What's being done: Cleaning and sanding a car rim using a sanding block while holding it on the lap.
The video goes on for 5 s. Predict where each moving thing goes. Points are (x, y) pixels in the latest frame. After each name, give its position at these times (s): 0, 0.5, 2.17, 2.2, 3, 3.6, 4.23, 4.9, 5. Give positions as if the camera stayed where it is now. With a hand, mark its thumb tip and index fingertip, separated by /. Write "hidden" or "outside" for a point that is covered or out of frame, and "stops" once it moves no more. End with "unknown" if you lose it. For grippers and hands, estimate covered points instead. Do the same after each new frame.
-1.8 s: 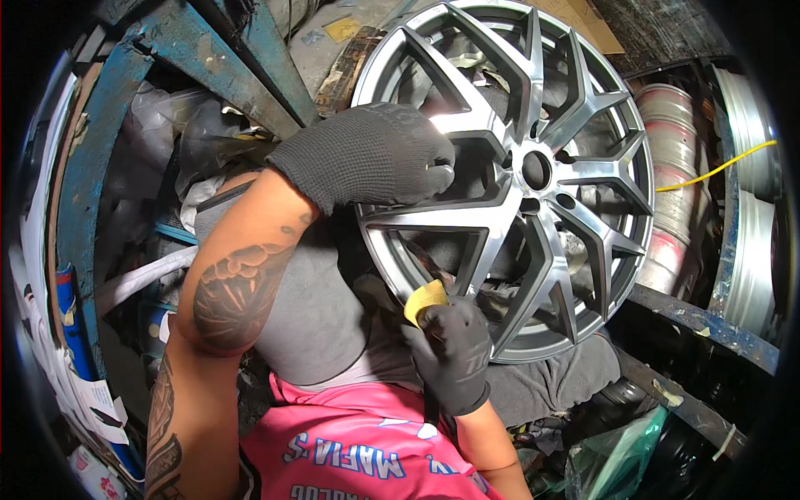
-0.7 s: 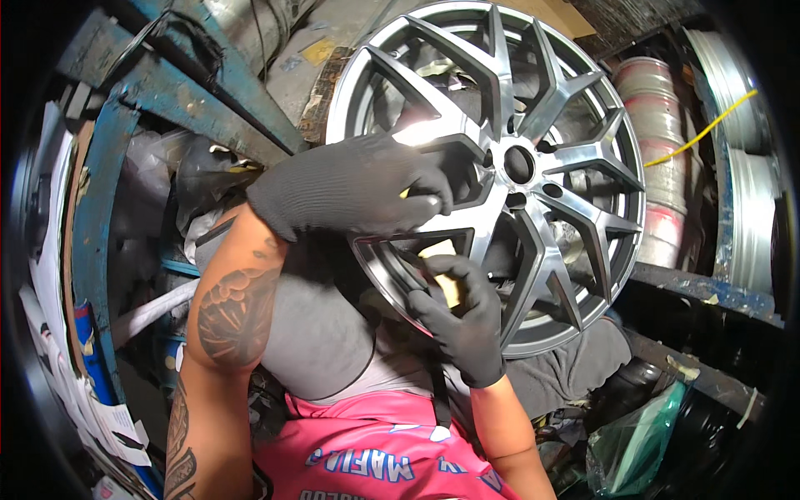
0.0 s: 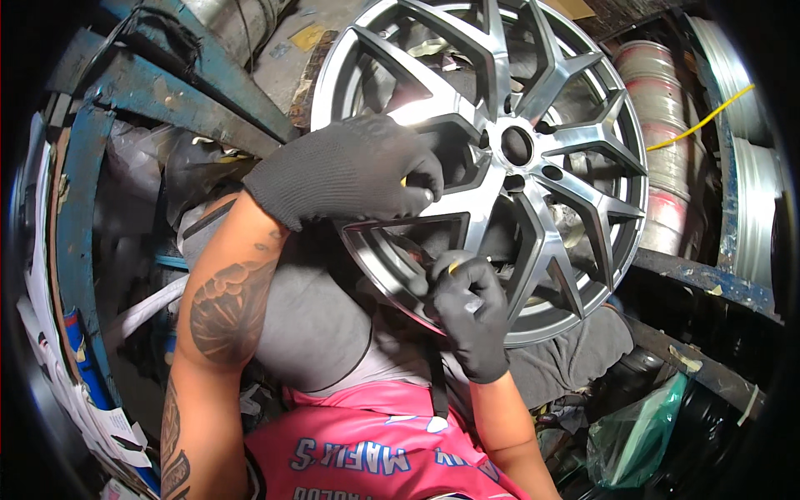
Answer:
yellow and grey sandpaper piece: (452, 267) (388, 306) (386, 290) (382, 287) (467, 264) (454, 282) (482, 246) (442, 301) (431, 301)
small yellow sandpaper scrap: (404, 182) hidden hidden hidden hidden (413, 224) (426, 215) (351, 138) (343, 136)
left hand: (421, 201)/(420, 185) (398, 190)/(395, 175) (341, 136)/(345, 135) (338, 133)/(342, 132) (455, 265)/(459, 240) (445, 263)/(444, 232) (457, 233)/(445, 215) (389, 134)/(370, 127) (385, 129)/(368, 122)
right hand: (434, 290)/(444, 294) (417, 322)/(395, 292) (402, 303)/(387, 272) (407, 308)/(392, 277) (456, 282)/(459, 286) (458, 264)/(449, 241) (486, 267)/(488, 235) (429, 315)/(456, 309) (421, 324)/(438, 319)

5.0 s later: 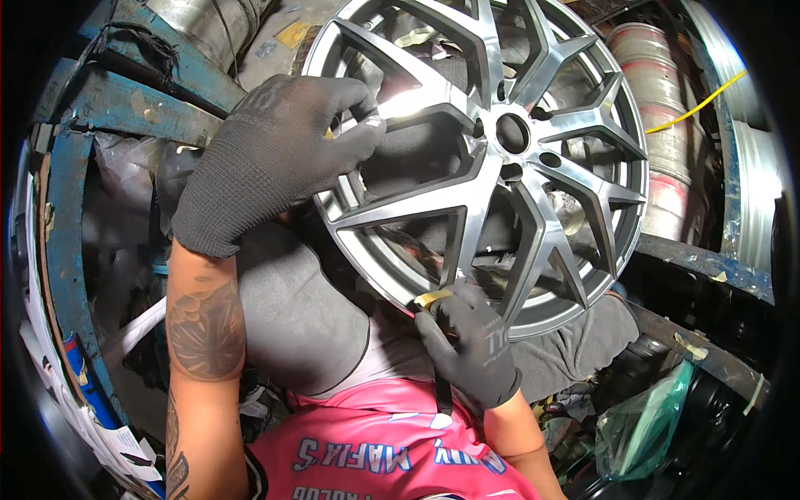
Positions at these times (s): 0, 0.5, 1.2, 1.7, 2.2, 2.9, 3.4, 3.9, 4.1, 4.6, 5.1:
yellow and grey sandpaper piece: (431, 299) (413, 301) (400, 295) (367, 275) (385, 289) (387, 295) (382, 286) (377, 242) (404, 253) (407, 293) (410, 296)
small yellow sandpaper scrap: (329, 134) (370, 177) (366, 164) hidden hidden hidden hidden hidden hidden hidden (366, 112)
left hand: (372, 124)/(355, 117) (394, 164)/(381, 154) (385, 147)/(370, 144) (320, 78)/(313, 66) (305, 51)/(302, 59) (352, 66)/(348, 68) (385, 82)/(376, 83) (404, 103)/(386, 94) (380, 78)/(364, 77) (389, 111)/(376, 105) (394, 102)/(378, 88)
right hand: (422, 322)/(439, 317) (425, 312)/(420, 292) (405, 301)/(410, 288) (378, 284)/(381, 269) (393, 297)/(398, 287) (394, 303)/(401, 292) (390, 303)/(393, 284) (375, 284)/(373, 259) (424, 299)/(421, 275) (414, 295)/(432, 288) (408, 298)/(423, 281)

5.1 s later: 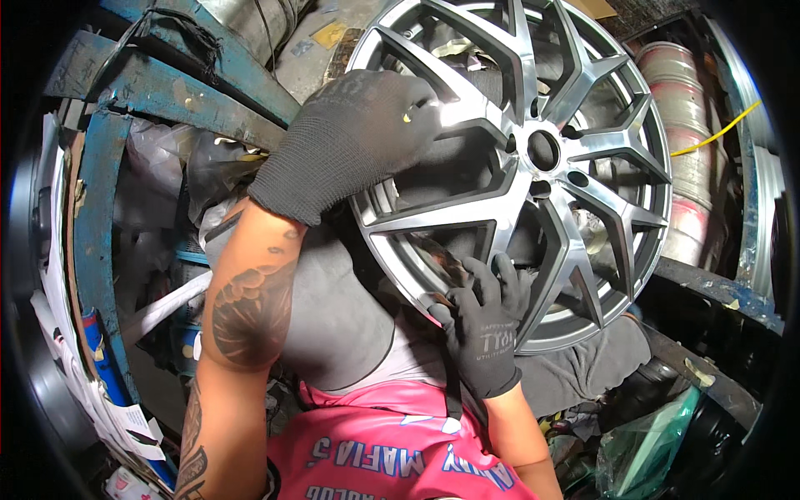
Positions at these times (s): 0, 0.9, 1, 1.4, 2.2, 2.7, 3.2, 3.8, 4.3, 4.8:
yellow and grey sandpaper piece: (434, 301) (444, 277) (485, 277) (441, 298) (419, 282) (398, 260) (406, 264) (420, 287) (415, 284) (460, 264)
small yellow sandpaper scrap: (408, 119) (393, 105) (392, 103) (385, 97) (399, 126) (399, 123) (413, 118) (355, 101) (352, 90) (405, 127)
left hand: (436, 112)/(420, 97) (428, 83)/(403, 78) (422, 76)/(402, 75) (431, 95)/(410, 88) (438, 117)/(415, 101) (444, 118)/(423, 106) (458, 113)/(436, 97) (404, 98)/(394, 90) (407, 90)/(396, 85) (449, 125)/(431, 113)
right hand: (432, 303)/(447, 288) (441, 272)/(451, 260) (491, 286)/(497, 276) (449, 306)/(458, 298) (425, 292)/(436, 285) (399, 265)/(416, 252) (400, 269)/(422, 267) (422, 293)/(442, 286) (416, 289)/(438, 285) (472, 269)/(482, 259)

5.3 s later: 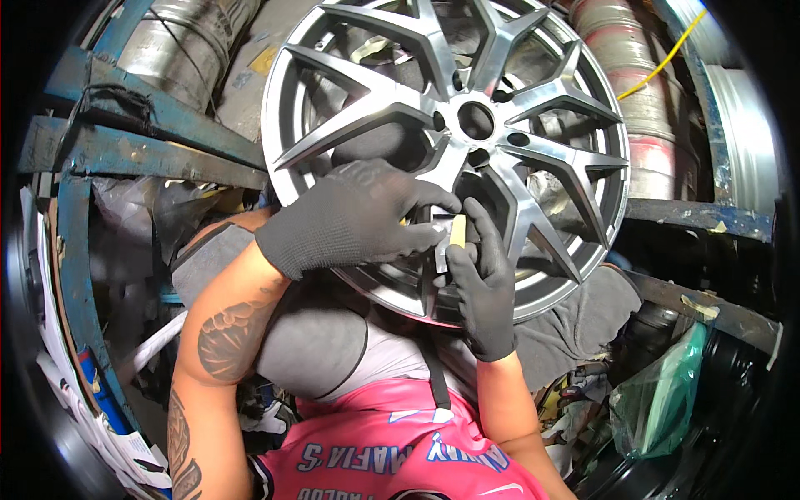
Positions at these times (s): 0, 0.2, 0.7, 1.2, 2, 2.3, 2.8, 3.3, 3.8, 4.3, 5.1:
yellow and grey sandpaper piece: (451, 239) (458, 240) (486, 249) (490, 235) (473, 234) (478, 232) (475, 228) (473, 230) (459, 230) (470, 272) (383, 276)
left hand: (438, 229)/(447, 202) (437, 238)/(445, 210) (458, 243)/(466, 214) (460, 240)/(482, 204) (463, 263)/(451, 239) (466, 252)/(463, 235) (483, 248)/(478, 241) (483, 263)/(472, 256) (445, 240)/(465, 209) (442, 253)/(471, 234) (393, 160)/(420, 133)
right hand: (455, 244)/(465, 207) (474, 245)/(485, 208) (494, 240)/(485, 227) (488, 251)/(497, 222) (481, 269)/(494, 231) (469, 257)/(491, 216) (476, 253)/(497, 222) (460, 251)/(482, 213) (461, 240)/(470, 212) (513, 273)/(458, 244) (393, 282)/(392, 270)

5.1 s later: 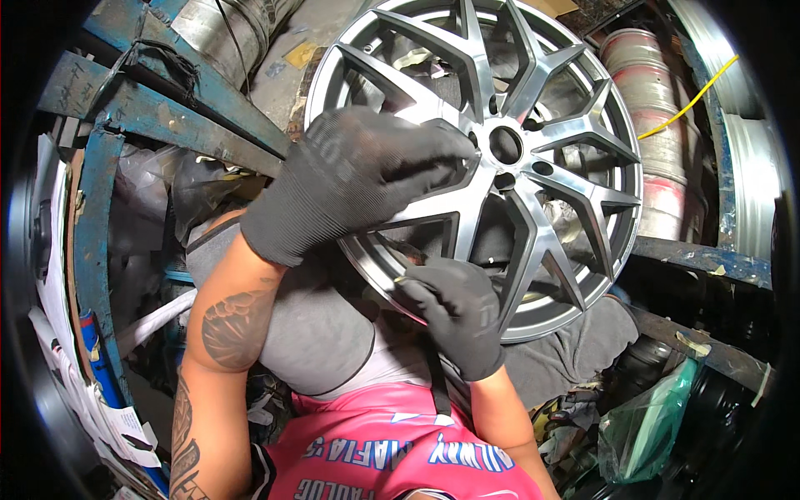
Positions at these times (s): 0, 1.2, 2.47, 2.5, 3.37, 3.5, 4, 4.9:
silver alloy car rim: (504, 146) (490, 136) (507, 145) (506, 146) (504, 144) (502, 142) (498, 141) (508, 147)
yellow and grey sandpaper piece: (405, 282) (371, 258) (379, 253) (367, 270) (413, 293) (406, 292) (411, 298) (414, 255)
left hand: (436, 173)/(466, 153) (356, 88)/(380, 69) (377, 79)/(395, 64) (390, 86)/(405, 70) (399, 131)/(408, 124) (405, 136)/(414, 126) (382, 140)/(397, 125) (434, 173)/(450, 159)
right hand: (414, 289)/(414, 277) (367, 265)/(386, 262) (390, 287)/(391, 279) (382, 278)/(383, 271) (416, 298)/(426, 279) (406, 301)/(418, 283) (404, 305)/(428, 287) (421, 257)/(428, 244)

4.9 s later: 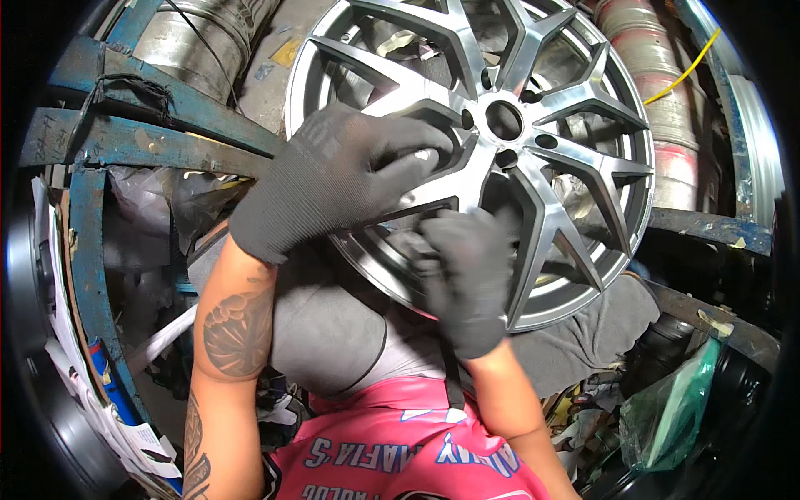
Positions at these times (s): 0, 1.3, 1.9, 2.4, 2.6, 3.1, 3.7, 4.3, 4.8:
yellow and grey sandpaper piece: (414, 246) (500, 269) (379, 290) (365, 277) (365, 282) (355, 270) (367, 282) (393, 288) (433, 304)
left hand: (422, 159)/(438, 140) (433, 220)/(435, 199) (302, 85)/(313, 80) (350, 73)/(367, 73) (357, 55)/(376, 57) (373, 79)/(397, 76) (399, 69)/(405, 60) (384, 97)/(388, 102) (375, 185)/(377, 178)
right hand: (422, 248)/(427, 234) (480, 284)/(499, 253) (405, 319)/(396, 279) (391, 314)/(384, 270) (386, 314)/(388, 277) (378, 303)/(378, 264) (388, 319)/(383, 275) (418, 310)/(399, 269) (461, 325)/(440, 285)

